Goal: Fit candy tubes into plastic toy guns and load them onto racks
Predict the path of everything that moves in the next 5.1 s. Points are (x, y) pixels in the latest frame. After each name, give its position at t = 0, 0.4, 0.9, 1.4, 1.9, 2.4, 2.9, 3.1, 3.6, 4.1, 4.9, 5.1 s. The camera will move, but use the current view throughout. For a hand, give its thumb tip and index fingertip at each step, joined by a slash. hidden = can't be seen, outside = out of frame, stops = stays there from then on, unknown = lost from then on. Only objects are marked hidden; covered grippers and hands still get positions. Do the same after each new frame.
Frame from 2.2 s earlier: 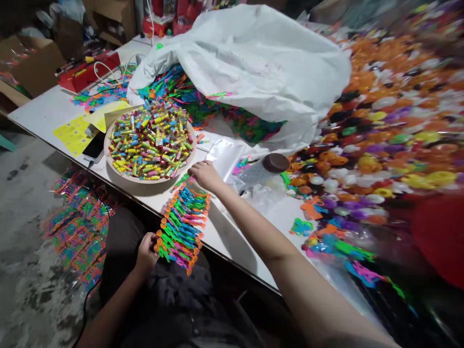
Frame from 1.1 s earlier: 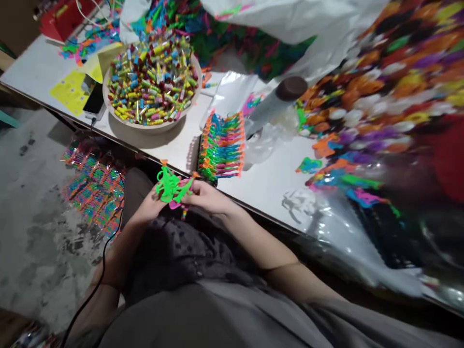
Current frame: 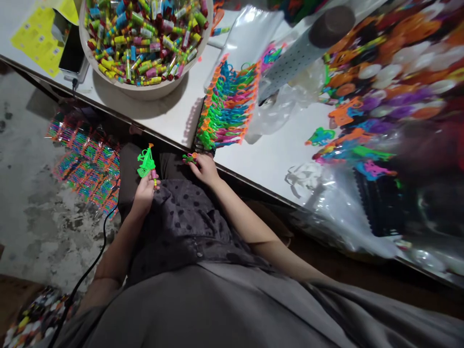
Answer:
black rack of toy guns: (228, 106) (228, 106) (228, 106) (236, 90) (237, 83) (234, 86) (226, 91) (223, 97) (228, 98) stops
green toy gun: (146, 162) (146, 163) (170, 131) (173, 114) (172, 115) (172, 115) (172, 115) (172, 115) (172, 115) (176, 118) (178, 135) (188, 130)
green and pink toy gun: (190, 159) (199, 153) (230, 144) (240, 143) (240, 143) (240, 143) (240, 143) (240, 143) (234, 145) (268, 157) (234, 143) (229, 141)
left hand: (154, 178)/(153, 172) (156, 180)/(148, 177) (168, 151)/(166, 143) (183, 133)/(185, 119) (194, 132)/(193, 130) (194, 131)/(192, 128) (194, 132)/(194, 127) (194, 133)/(194, 128) (201, 143)/(200, 132) (172, 128)/(170, 127) (173, 147)/(169, 147) (184, 143)/(179, 142)
right hand: (188, 163)/(193, 167) (194, 159)/(200, 162) (233, 142)/(235, 142) (218, 143)/(221, 138) (213, 139)/(219, 134) (212, 138)/(218, 134) (214, 138)/(219, 135) (214, 137)/(220, 134) (241, 156)/(243, 154) (250, 163)/(258, 159) (223, 148)/(230, 142) (222, 147)/(229, 140)

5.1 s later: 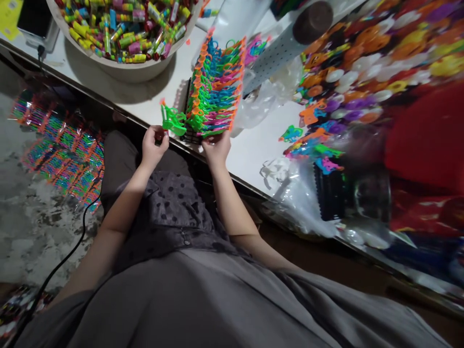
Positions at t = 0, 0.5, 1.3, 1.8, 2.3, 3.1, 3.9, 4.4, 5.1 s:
black rack of toy guns: (216, 89) (216, 90) (221, 95) (215, 94) (215, 96) (216, 100) (204, 100) (197, 99) (198, 93)
green toy gun: (173, 120) (189, 127) (202, 133) hidden hidden hidden hidden hidden hidden
green and pink toy gun: (212, 133) (214, 135) (225, 135) hidden hidden hidden hidden hidden hidden
left hand: (169, 133)/(164, 132) (180, 138)/(181, 133) (188, 138)/(189, 134) (189, 140)/(188, 132) (188, 138)/(188, 132) (187, 145)/(186, 140) (180, 142)/(177, 134) (176, 137)/(176, 127) (179, 132)/(176, 126)
right hand: (206, 140)/(212, 133) (205, 137)/(210, 133) (209, 139)/(214, 137) (206, 141)/(212, 137) (206, 142)/(211, 140) (203, 147)/(208, 146) (194, 145)/(200, 144) (308, 83)/(316, 72) (292, 97)/(292, 88)

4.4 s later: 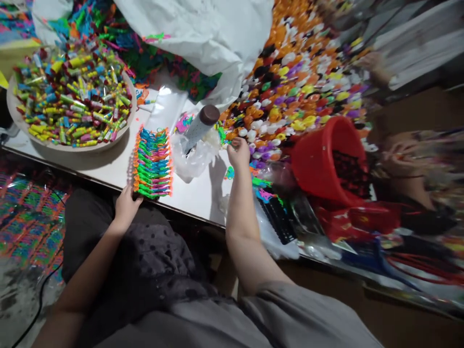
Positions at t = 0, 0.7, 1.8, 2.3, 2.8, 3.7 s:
pair of blue and green toy guns: hidden hidden (119, 219) (109, 221) (94, 226) (123, 236)
blue candy tube: hidden hidden (215, 177) hidden hidden (124, 241)
left hand: (140, 195)/(139, 186) (142, 190)/(140, 185) (120, 226)/(133, 214) (116, 231)/(115, 219) (103, 230)/(103, 225) (122, 238)/(122, 243)
right hand: (229, 146)/(232, 139) (224, 152)/(223, 147) (174, 226)/(164, 215) unknown

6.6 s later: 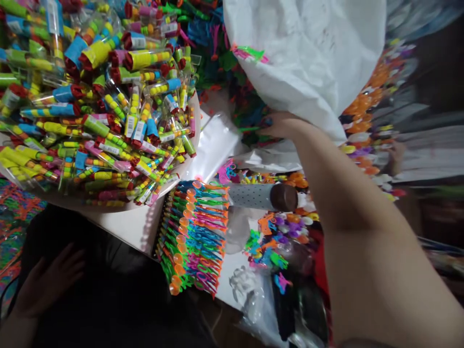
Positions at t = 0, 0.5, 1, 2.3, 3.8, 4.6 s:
blue toy gun: hidden hidden hidden outside (111, 340) outside
green toy gun with pink trigger: hidden hidden hidden outside (113, 324) (113, 305)
left hand: (46, 251)/(67, 245) (54, 250)/(78, 244) (60, 266)/(85, 249) outside/(134, 345) outside/(100, 319) (102, 347)/(102, 306)

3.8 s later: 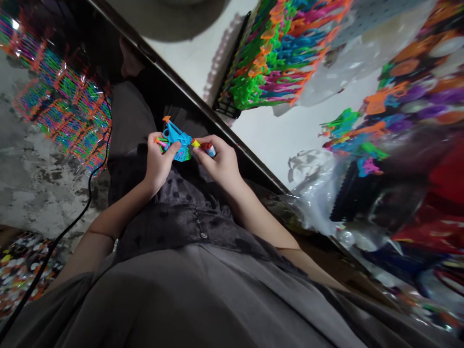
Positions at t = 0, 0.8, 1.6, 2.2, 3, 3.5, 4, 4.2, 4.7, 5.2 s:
blue toy gun: (177, 141) (168, 150) (168, 150) (166, 150) (155, 142) (150, 127) (146, 118) (147, 111) (170, 101) (212, 82)
green toy gun with pink trigger: (174, 148) (174, 134) (184, 147) (181, 150) (262, 116) (249, 107) (248, 110) (244, 105) (244, 99) hidden
yellow candy tube: (197, 144) (188, 146) (187, 166) (181, 168) (167, 162) (162, 145) (156, 135) (160, 133) (181, 125) hidden
pink candy tube: hidden hidden (202, 140) (196, 147) (251, 126) (247, 119) (247, 118) (246, 113) hidden hidden
blue candy tube: (210, 150) (201, 151) (223, 142) (215, 149) hidden hidden hidden hidden (310, 120) (323, 111)
left hand: (179, 140)/(166, 134) (173, 134)/(167, 124) (182, 147)/(179, 135) (179, 148)/(173, 139) (168, 150)/(161, 138) (163, 136)/(144, 123) (161, 126)/(147, 118) (163, 123)/(149, 115) (188, 123)/(175, 112) (208, 92)/(205, 85)
right hand: (192, 149)/(193, 145) (189, 149)/(185, 137) (202, 142)/(195, 139) (194, 153)/(188, 150) (247, 115)/(250, 107) (239, 113)/(243, 108) (233, 111)/(244, 105) (234, 109)/(242, 105) (286, 118)/(293, 115) (289, 112)/(293, 107)

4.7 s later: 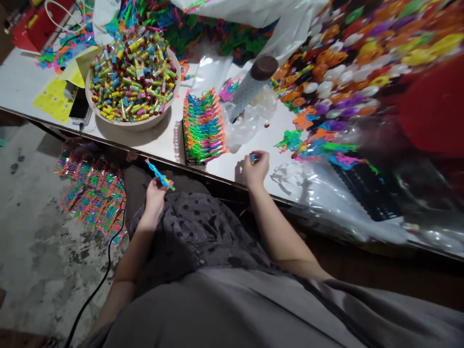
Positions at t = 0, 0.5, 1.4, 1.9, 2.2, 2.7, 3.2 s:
black rack of toy guns: (203, 128) (203, 128) (203, 128) (197, 127) (199, 125) (199, 127) (194, 134)
blue toy gun: (158, 174) (183, 155) (193, 154) (185, 157) (189, 159) (191, 159) (187, 160)
blue candy tube: (253, 158) (259, 150) (255, 146) (251, 153) stops
left hand: (173, 182)/(164, 178) (184, 161)/(180, 158) (190, 159)/(189, 155) (179, 162)/(178, 157) (183, 162)/(181, 159) (185, 162)/(182, 157) (186, 165)/(181, 159)
right hand: (246, 158)/(251, 155) (247, 154)/(249, 150) (247, 155)/(251, 143) (204, 166)/(206, 165) (201, 164)/(203, 168) stops

